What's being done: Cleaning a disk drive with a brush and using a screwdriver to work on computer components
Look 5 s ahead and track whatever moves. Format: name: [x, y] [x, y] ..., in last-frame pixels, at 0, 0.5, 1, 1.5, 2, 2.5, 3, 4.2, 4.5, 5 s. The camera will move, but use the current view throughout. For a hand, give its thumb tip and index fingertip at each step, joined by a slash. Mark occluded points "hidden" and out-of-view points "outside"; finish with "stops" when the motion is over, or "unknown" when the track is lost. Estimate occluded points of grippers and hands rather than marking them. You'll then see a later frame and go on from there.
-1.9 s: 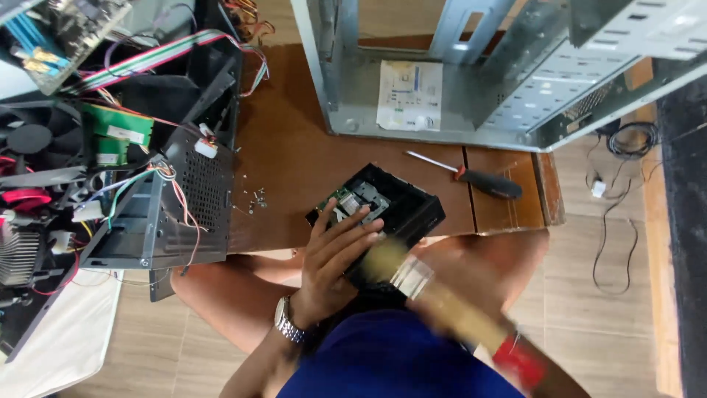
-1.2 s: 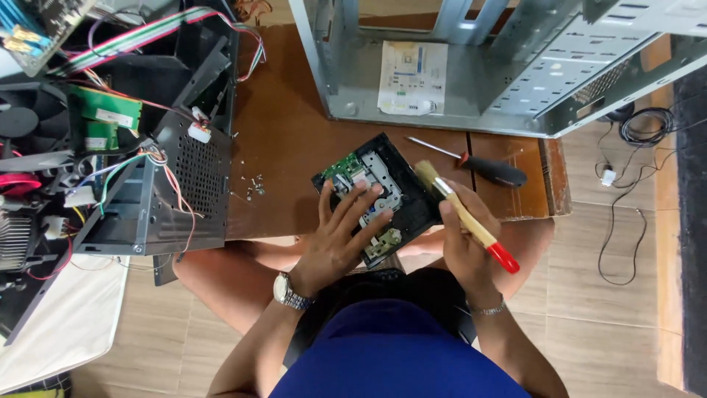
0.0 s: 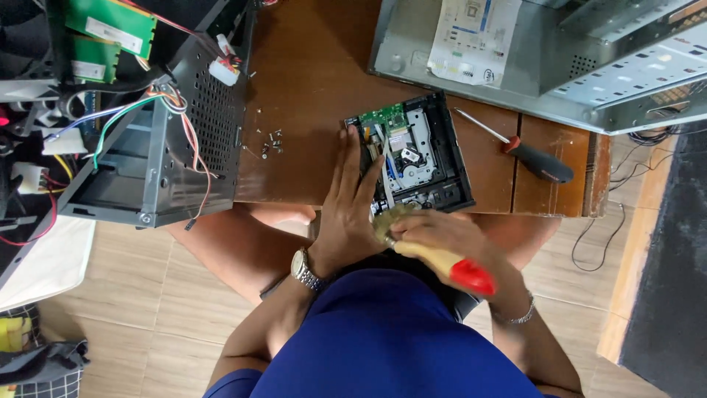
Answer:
wooden paintbrush with red tip: [433, 253] [492, 201] [410, 264] [474, 205] [409, 253] [379, 169] [466, 106] [394, 140] [407, 129] [435, 133]
left hand: [420, 213]/[386, 152] [426, 221]/[385, 151] [417, 216]/[386, 156] [424, 224]/[389, 158] [399, 218]/[378, 146] [399, 225]/[349, 135] [394, 237]/[349, 141] [387, 218]/[345, 136] [387, 217]/[347, 136] [389, 216]/[352, 137]
right hand: [439, 216]/[441, 197] [443, 210]/[452, 186] [420, 254]/[401, 213] [458, 220]/[455, 192] [428, 238]/[418, 206] [374, 181]/[366, 162] [426, 136]/[427, 89] [369, 172]/[366, 150] [376, 164]/[379, 153] [407, 151]/[411, 146]

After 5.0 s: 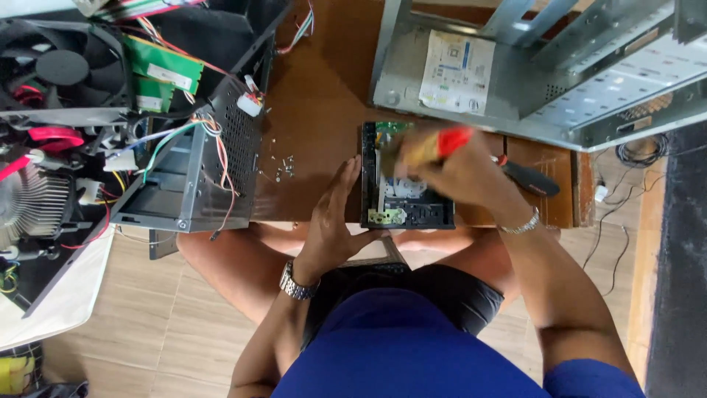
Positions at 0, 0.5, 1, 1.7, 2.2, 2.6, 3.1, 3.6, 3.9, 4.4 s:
open black optical disk drive: [407, 178] [409, 175] [410, 171] [413, 173] [412, 174] [418, 172] [414, 172] [423, 177] [412, 186] [421, 217]
wooden paintbrush with red tip: [425, 149] [453, 164] [469, 139] [484, 133] [492, 136] [529, 194] [518, 189] [523, 190] [520, 195] [547, 192]
left hand: [390, 228]/[353, 156] [392, 229]/[383, 175] [392, 229]/[384, 176] [394, 229]/[385, 174] [392, 228]/[383, 174] [404, 240]/[374, 161] [399, 231]/[392, 164] [404, 224]/[405, 194] [384, 224]/[384, 196] [383, 240]/[360, 191]
right hand: [402, 165]/[406, 161] [431, 177]/[433, 166] [443, 171]/[446, 161] [454, 140]/[456, 133] [471, 148]/[488, 152] [501, 192]/[502, 185] [503, 198]/[481, 187] [509, 202]/[488, 184] [512, 208]/[498, 195] [456, 222]/[480, 179]

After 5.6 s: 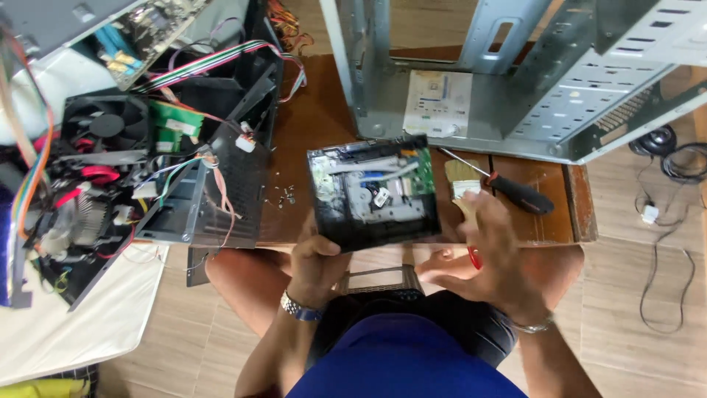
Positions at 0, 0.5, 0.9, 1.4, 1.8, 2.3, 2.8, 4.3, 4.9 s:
open black optical disk drive: [373, 192] [361, 156] [362, 141] [363, 135] [366, 143] [344, 155] [332, 163] [294, 171] [297, 173]
wooden paintbrush with red tip: [467, 203] [467, 236] [500, 238] [379, 286] [380, 320] [394, 342] [399, 346] [439, 290] [399, 323]
left hand: [337, 250]/[338, 200] [307, 212]/[315, 157] [263, 177]/[296, 127] [278, 198]/[295, 140] [277, 195]/[294, 143] [258, 229]/[276, 159] [251, 241]/[275, 171] [243, 272]/[238, 179] [250, 273]/[242, 183]
right hand: [427, 273]/[454, 222] [469, 248]/[455, 226] [471, 221]/[474, 201] [334, 255]/[336, 238] [341, 252]/[337, 240] [349, 276]/[349, 267] [338, 279]/[336, 267] [388, 257]/[388, 242] [400, 269]/[373, 250]

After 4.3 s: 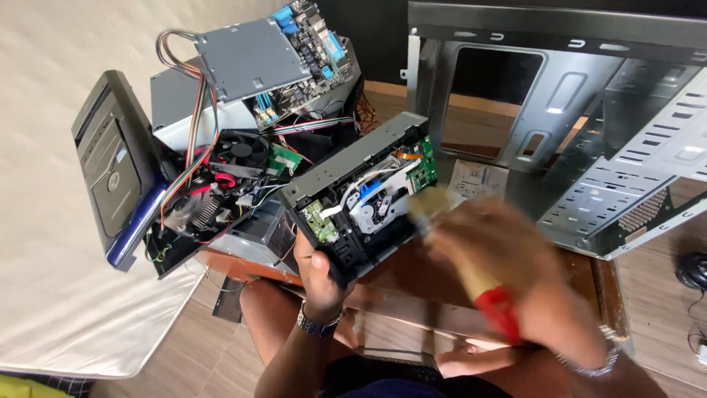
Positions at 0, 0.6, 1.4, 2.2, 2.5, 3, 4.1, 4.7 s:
open black optical disk drive: [362, 199] [365, 200] [386, 221] [378, 227] [382, 229] [377, 230] [401, 269] [415, 262]
wooden paintbrush with red tip: [466, 265] [427, 316] [460, 260] [476, 230] [487, 238] [505, 236] [494, 295] [486, 273]
left hand: [315, 257]/[321, 197] [321, 258]/[323, 200] [337, 259]/[352, 215] [340, 271]/[354, 229] [343, 275]/[354, 232] [322, 265]/[342, 225] [365, 261]/[371, 254] [393, 255]/[366, 234]
right hand: [426, 263]/[429, 248] [429, 295]/[412, 268] [406, 251]/[411, 233] [430, 234]/[423, 222] [448, 229]/[430, 214] [465, 223]/[469, 212] [482, 305]/[484, 286] [461, 301]/[476, 265]

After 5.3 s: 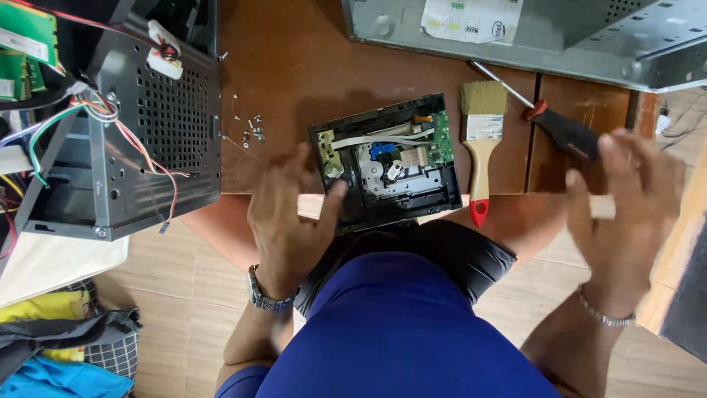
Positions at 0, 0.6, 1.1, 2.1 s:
screwdriver with black and red handle: [540, 114] [633, 140] [475, 199] [462, 196]
left hand: [344, 183]/[308, 151] [395, 217]/[371, 182] [379, 215]/[362, 182] [376, 215]/[362, 183]
right hand: [572, 171]/[591, 142] [676, 201]/[670, 159] [483, 230]/[519, 212] [416, 211]/[514, 189]

